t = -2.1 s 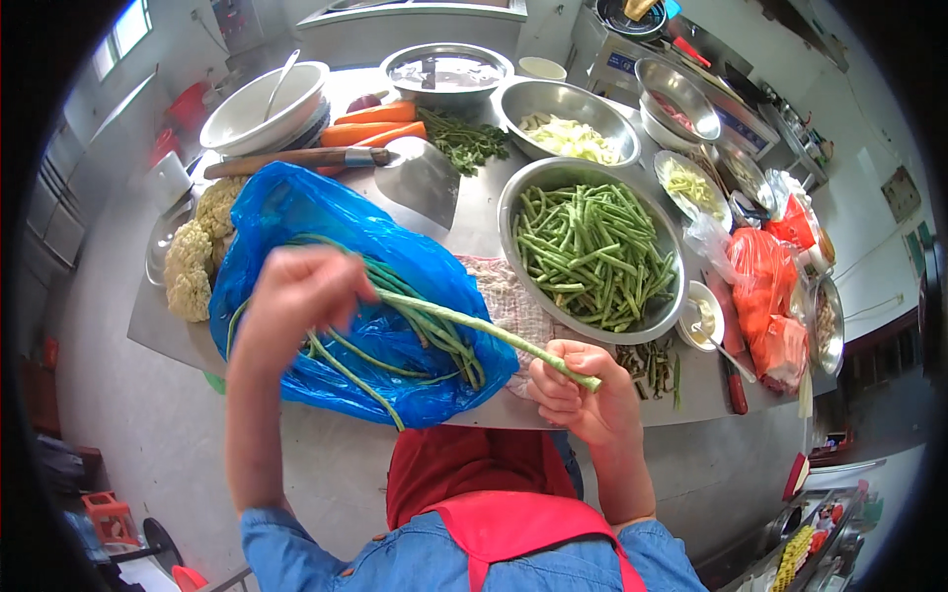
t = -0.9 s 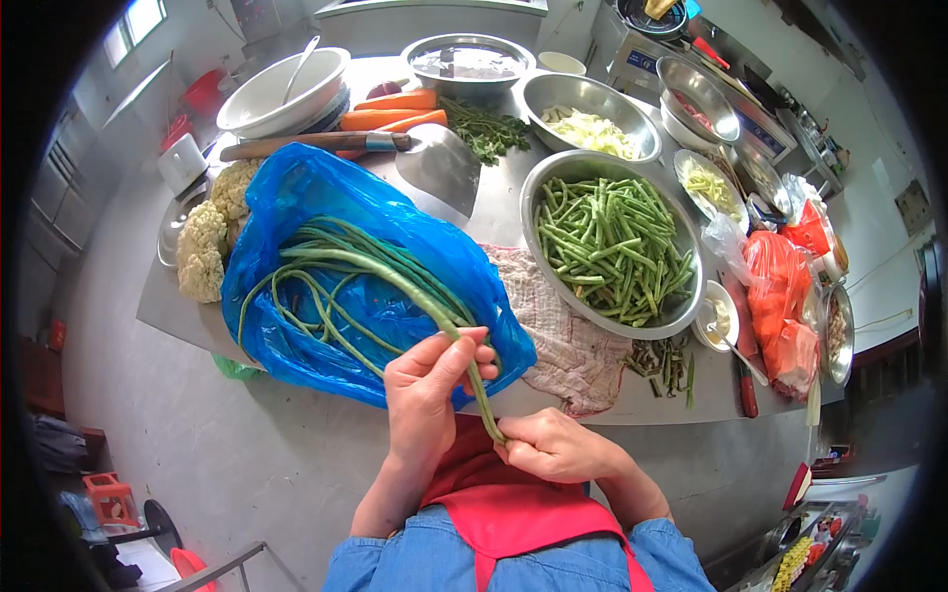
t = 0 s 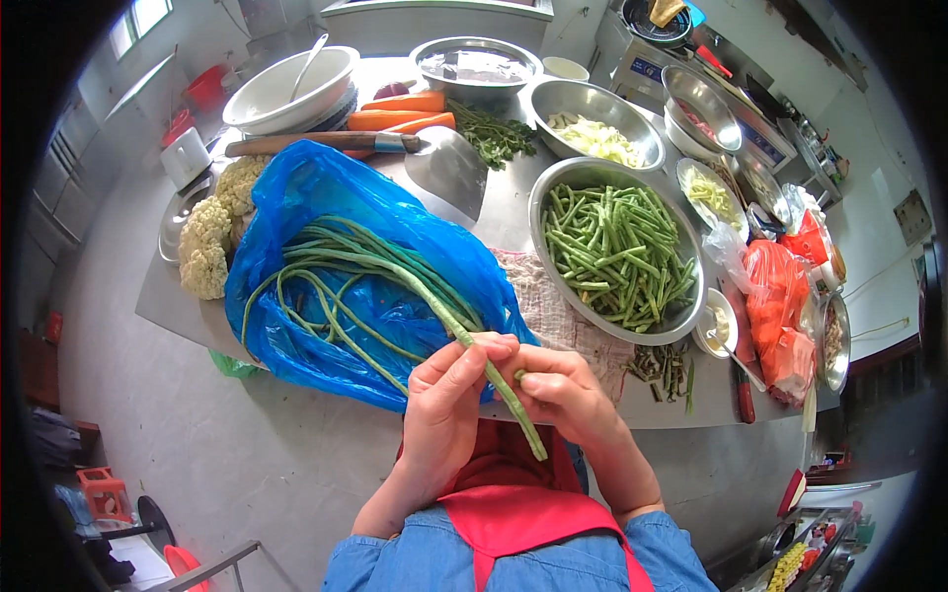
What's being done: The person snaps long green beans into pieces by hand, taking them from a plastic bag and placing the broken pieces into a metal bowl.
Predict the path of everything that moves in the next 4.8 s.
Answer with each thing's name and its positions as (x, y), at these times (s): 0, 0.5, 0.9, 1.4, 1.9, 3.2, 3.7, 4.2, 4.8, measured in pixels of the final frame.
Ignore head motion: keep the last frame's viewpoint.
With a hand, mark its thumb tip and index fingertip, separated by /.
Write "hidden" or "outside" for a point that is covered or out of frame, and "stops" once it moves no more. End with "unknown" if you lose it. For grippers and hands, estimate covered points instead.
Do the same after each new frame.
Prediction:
long green bean: (449, 321) (427, 313) (430, 318) (459, 321) (435, 342) (413, 342) (495, 341) (484, 337) (439, 358)
bunch of snapped bean pieces: hidden hidden (666, 389) (548, 408) (597, 402) (602, 374) (561, 414) (558, 410) (549, 397)
left hand: (478, 352)/(503, 345) (446, 331)/(462, 318) (466, 363)/(488, 358) (496, 364)/(519, 352) (473, 373)/(491, 360) (459, 379)/(495, 371) (475, 345)/(485, 314) (486, 333)/(494, 317) (456, 389)/(495, 381)
right hand: (530, 377)/(504, 384) (550, 375)/(538, 382) (685, 348)/(671, 346) (542, 395)/(521, 400) (610, 366)/(603, 366) (608, 338)/(593, 341) (538, 390)/(522, 405) (542, 385)/(526, 398) (553, 351)/(536, 359)

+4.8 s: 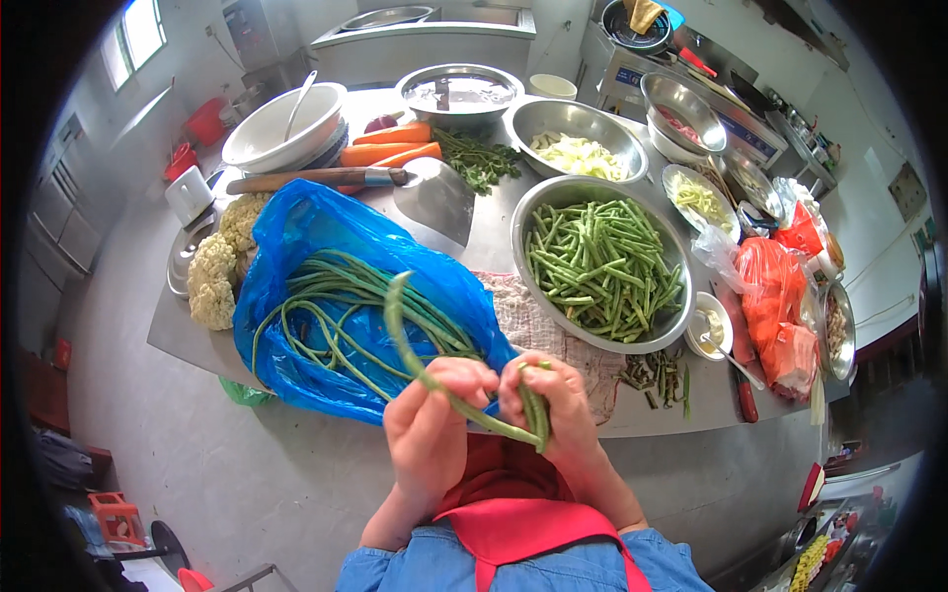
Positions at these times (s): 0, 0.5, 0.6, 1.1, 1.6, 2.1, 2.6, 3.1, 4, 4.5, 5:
long green bean: (425, 377) (458, 366) (461, 367) (475, 370) (471, 374) (479, 374) (488, 375) (500, 423) (530, 417) (522, 423) (547, 461)
bunch of snapped bean pieces: (536, 410) (531, 418) (531, 417) (534, 417) (543, 419) (539, 420) (538, 421) (550, 401) (551, 404) (553, 397) (554, 414)
left hand: (437, 405)/(475, 395) (457, 372)/(487, 359) (462, 372)/(490, 357) (458, 358)/(470, 336) (448, 353)/(460, 338) (470, 360)/(480, 346) (487, 372)/(499, 358) (520, 413)/(518, 403) (522, 393)/(520, 386) (522, 390)/(526, 377) (512, 422)/(526, 397)
right hand: (537, 365)/(521, 375) (509, 390)/(496, 399) (508, 391)/(493, 397) (512, 391)/(503, 403) (517, 388)/(504, 408) (515, 392)/(495, 406) (514, 391)/(495, 399) (537, 362)/(525, 370) (538, 405)/(537, 393) (535, 399)/(536, 388) (536, 412)/(541, 407)

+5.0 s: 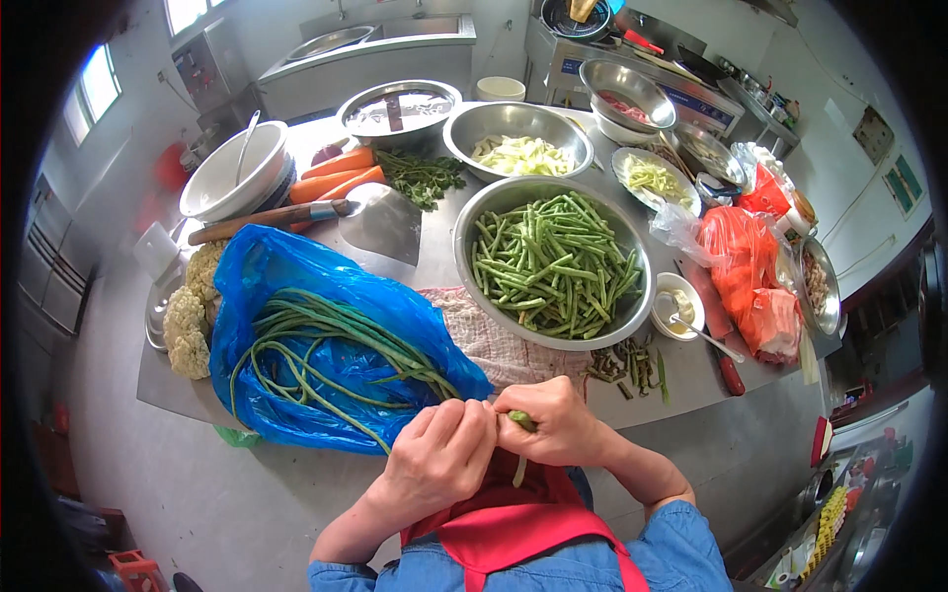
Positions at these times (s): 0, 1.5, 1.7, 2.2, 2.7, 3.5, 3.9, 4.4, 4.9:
long green bean: hidden hidden hidden hidden hidden (341, 352) (354, 363) (388, 343) (398, 335)
left hand: (479, 434)/(488, 408) (569, 406)/(576, 378) (436, 416)/(433, 404) (342, 401)/(337, 422) (355, 322)/(348, 349) (325, 327)/(336, 341) (348, 359)/(349, 348) (388, 348)/(387, 321) (395, 351)/(393, 326)
right hand: (502, 421)/(507, 416) (547, 225)/(545, 200) (556, 233)/(551, 197) (436, 450)/(423, 436) outside (443, 376)/(426, 366) (464, 386)/(459, 376) (661, 401)/(662, 380) (705, 402)/(704, 389)

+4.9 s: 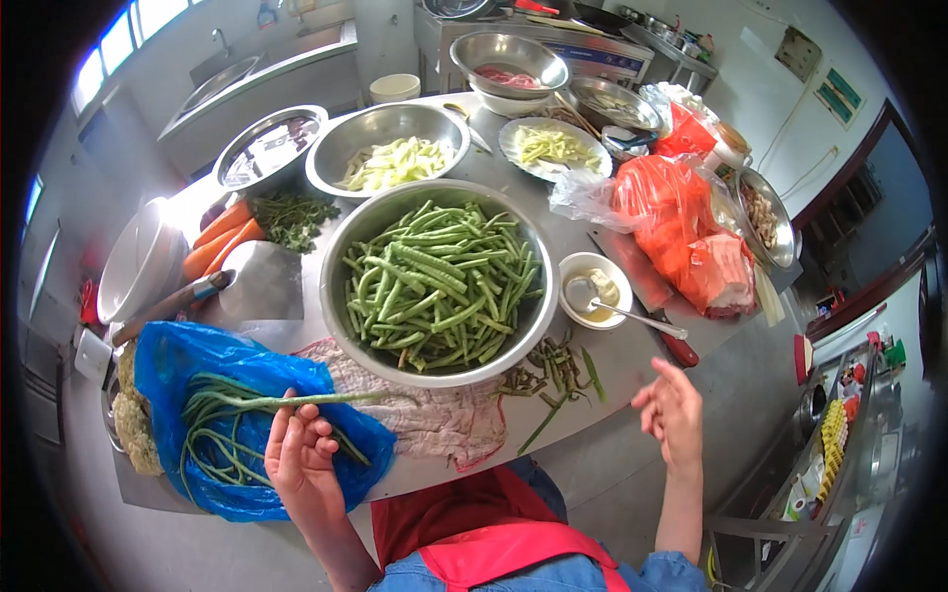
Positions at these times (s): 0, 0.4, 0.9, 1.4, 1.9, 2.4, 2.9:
metal spoon: (634, 317) (629, 303) (639, 291) (625, 305) (638, 312) (623, 317) (625, 306)
left hand: (296, 420)/(293, 390) (373, 458)/(355, 431) (482, 443)/(484, 424) (482, 445)/(486, 424) (476, 449)/(480, 430) (484, 438)/(491, 423) (95, 498)/(251, 331)
right hand: (654, 386)/(652, 369) (670, 318)/(659, 311) (668, 328)/(663, 321) (681, 321)/(665, 322) (665, 351)/(660, 345) (675, 320)/(660, 328) (675, 295)/(656, 301)

